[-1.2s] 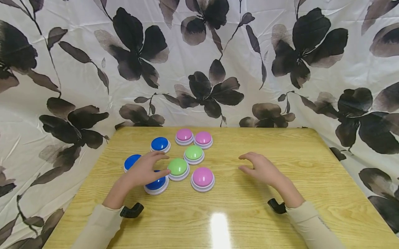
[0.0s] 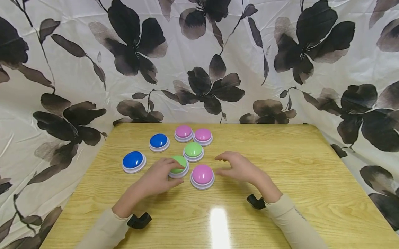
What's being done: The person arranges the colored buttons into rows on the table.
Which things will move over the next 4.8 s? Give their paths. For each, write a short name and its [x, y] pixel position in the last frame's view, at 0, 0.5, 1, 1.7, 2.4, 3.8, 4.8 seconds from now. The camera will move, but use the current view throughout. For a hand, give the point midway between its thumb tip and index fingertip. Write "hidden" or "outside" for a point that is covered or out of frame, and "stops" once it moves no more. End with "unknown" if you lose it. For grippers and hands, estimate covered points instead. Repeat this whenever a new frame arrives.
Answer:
pink button with white base: [202, 176] [202, 176] [202, 176] [202, 176] [204, 176] [219, 156] [225, 147]
left hand: [178, 174] [184, 177] [187, 178] [189, 177] [192, 176] [208, 156] [216, 146]
right hand: [210, 165] [206, 171] [204, 174] [202, 175] [203, 176] [218, 157] [223, 147]

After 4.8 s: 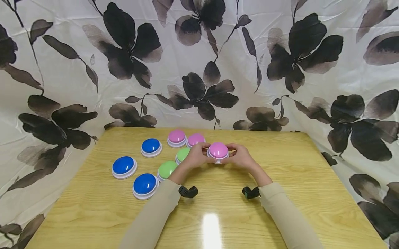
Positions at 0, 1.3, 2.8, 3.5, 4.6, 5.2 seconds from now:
left hand: [209, 152] [209, 153] [191, 142] [176, 149] [179, 155] [179, 153]
right hand: [216, 153] [217, 154] [200, 150] [186, 153] [183, 156] [183, 155]

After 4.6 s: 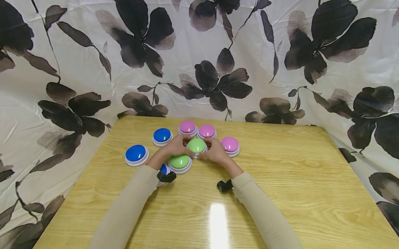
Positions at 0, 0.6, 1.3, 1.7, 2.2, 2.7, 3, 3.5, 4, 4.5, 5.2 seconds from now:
green button with white base: [197, 147] [196, 146] [205, 139] [216, 136] [231, 135] [245, 131] [248, 130] [253, 133] [256, 137] [253, 139] [254, 143]
left hand: [190, 146] [190, 145] [197, 138] [209, 135] [223, 134] [236, 131] [240, 132] [245, 133] [245, 137] [244, 139] [244, 141]
right hand: [194, 147] [193, 146] [202, 139] [213, 137] [227, 136] [240, 132] [243, 132] [249, 134] [250, 138] [249, 141] [249, 143]

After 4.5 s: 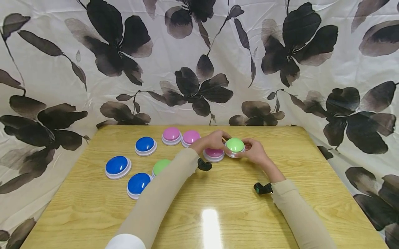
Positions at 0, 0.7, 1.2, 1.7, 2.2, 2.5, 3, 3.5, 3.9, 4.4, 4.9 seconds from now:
left hand: [226, 145] [226, 148] [226, 149] [226, 150] [227, 150] [222, 142] [202, 138] [181, 154] [170, 165] [159, 170] [157, 171]
right hand: [231, 147] [231, 149] [231, 151] [232, 153] [232, 153] [237, 145] [238, 142] [225, 155] [222, 166] [223, 173] [216, 176]

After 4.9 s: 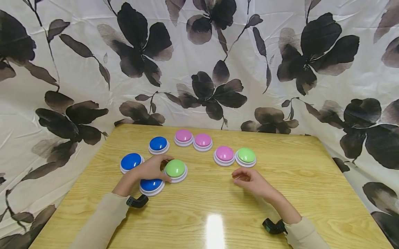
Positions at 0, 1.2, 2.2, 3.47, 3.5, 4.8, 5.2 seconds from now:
green button with white base: [176, 170] [196, 176] [209, 181] [238, 160] [239, 160] [272, 148] [270, 150]
left hand: [169, 168] [190, 174] [201, 181] [228, 160] [230, 159] [262, 147] [260, 150]
right hand: [226, 177] [212, 174] [209, 181] [233, 162] [235, 161] [265, 148] [264, 151]

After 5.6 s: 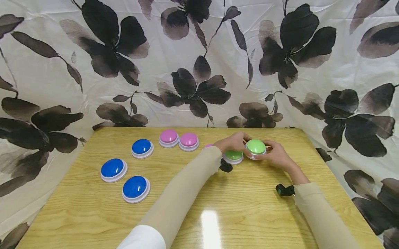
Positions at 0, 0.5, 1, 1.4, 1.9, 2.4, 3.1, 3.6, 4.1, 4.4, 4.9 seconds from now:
left hand: [246, 148] [244, 150] [245, 151] [245, 151] [245, 151] [245, 151] [245, 151] [228, 134] [204, 132] [189, 142] [157, 158]
right hand: [250, 149] [248, 151] [248, 154] [248, 153] [248, 153] [247, 153] [248, 152] [251, 138] [237, 137] [229, 144] [224, 157]

